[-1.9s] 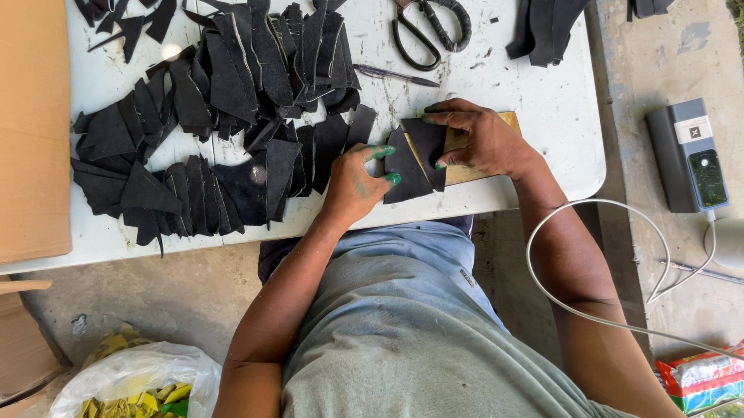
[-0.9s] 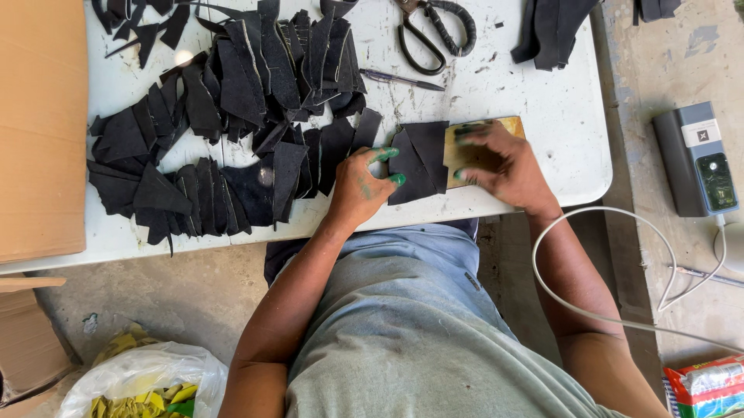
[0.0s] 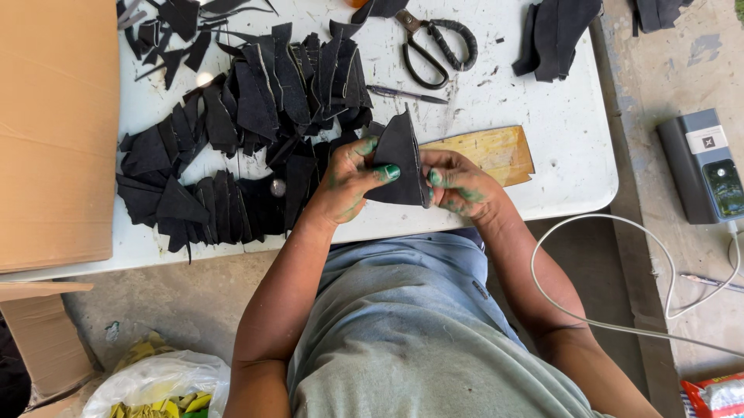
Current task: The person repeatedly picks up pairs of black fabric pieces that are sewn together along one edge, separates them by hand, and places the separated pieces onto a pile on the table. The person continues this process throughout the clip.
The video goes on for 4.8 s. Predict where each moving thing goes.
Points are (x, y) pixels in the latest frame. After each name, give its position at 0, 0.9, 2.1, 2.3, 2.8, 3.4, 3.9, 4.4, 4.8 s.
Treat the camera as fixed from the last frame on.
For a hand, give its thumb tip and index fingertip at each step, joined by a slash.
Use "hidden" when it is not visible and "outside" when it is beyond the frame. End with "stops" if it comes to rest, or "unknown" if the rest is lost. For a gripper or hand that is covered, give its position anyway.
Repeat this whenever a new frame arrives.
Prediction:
black fabric piece with a curved edge: (396, 160) (393, 126) (389, 146) (384, 138) (386, 138) (389, 142) (396, 174) stops
black angular fabric piece: (420, 165) (469, 155) (451, 191) (459, 169) (427, 129) (425, 133) (430, 172) (426, 154) (424, 150)
left hand: (398, 175)/(400, 148) (401, 170)/(392, 130) (399, 193)/(398, 163) (399, 167)/(399, 151) (399, 171)/(398, 156) (400, 174)/(398, 163) (405, 166)/(404, 153) (402, 166)/(401, 150) (398, 157)/(398, 158)
right hand: (429, 176)/(406, 158) (428, 168)/(433, 138) (420, 176)/(415, 156) (428, 161)/(427, 156) (418, 164)/(427, 157) (417, 169)/(420, 157) (430, 163)/(439, 155) (420, 164)/(429, 160) (418, 166)/(431, 169)

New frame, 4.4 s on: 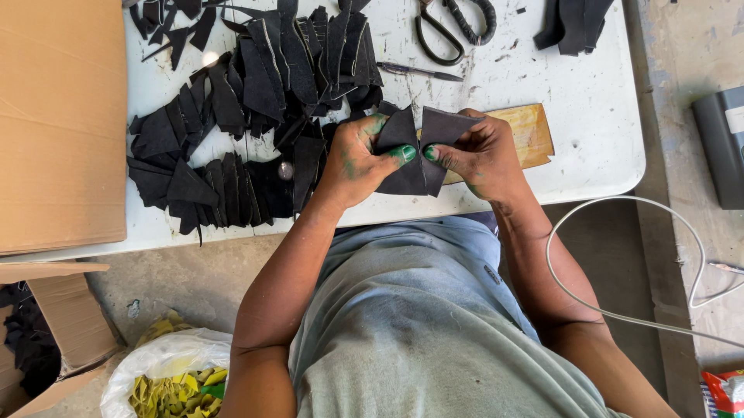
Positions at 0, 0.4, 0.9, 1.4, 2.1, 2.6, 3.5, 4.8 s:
black fabric piece with a curved edge: (401, 158) (402, 161) (400, 166) (400, 181) (402, 177) (405, 175) (416, 184) (422, 147)
black angular fabric piece: (438, 139) (437, 135) (435, 140) (435, 172) (435, 163) (435, 161) (437, 172) (453, 137)
left hand: (412, 153)/(411, 136) (408, 143)/(409, 144) (407, 144)/(409, 148) (410, 147)/(413, 140) (406, 145)/(405, 132) (409, 141)/(412, 131) (421, 153)/(425, 138) (427, 150)/(424, 123)
right hand: (431, 150)/(441, 146) (430, 152)/(444, 156) (427, 153)/(431, 151) (433, 144)/(443, 136) (432, 147)/(433, 133) (432, 142)/(433, 130) (439, 132)/(431, 132) (448, 131)/(458, 137)

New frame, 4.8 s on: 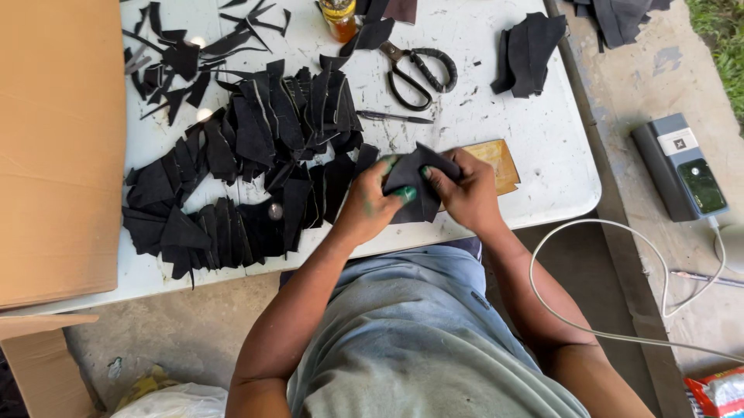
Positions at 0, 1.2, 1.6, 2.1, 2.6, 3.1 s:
black fabric piece with a curved edge: (406, 183) (427, 164) (430, 168) (427, 160) (428, 180) (429, 183)
black angular fabric piece: (432, 174) (453, 152) (455, 159) (453, 157) (451, 172) (449, 189)
left hand: (410, 187)/(406, 162) (420, 199)/(427, 170) (420, 199)/(427, 168) (420, 200)/(427, 167) (421, 218)/(425, 197) (423, 211)/(428, 183)
right hand: (427, 169)/(437, 173) (453, 183)/(450, 177) (455, 194)/(448, 190) (471, 203)/(458, 199) (488, 164)/(485, 156) (450, 168)/(444, 166)

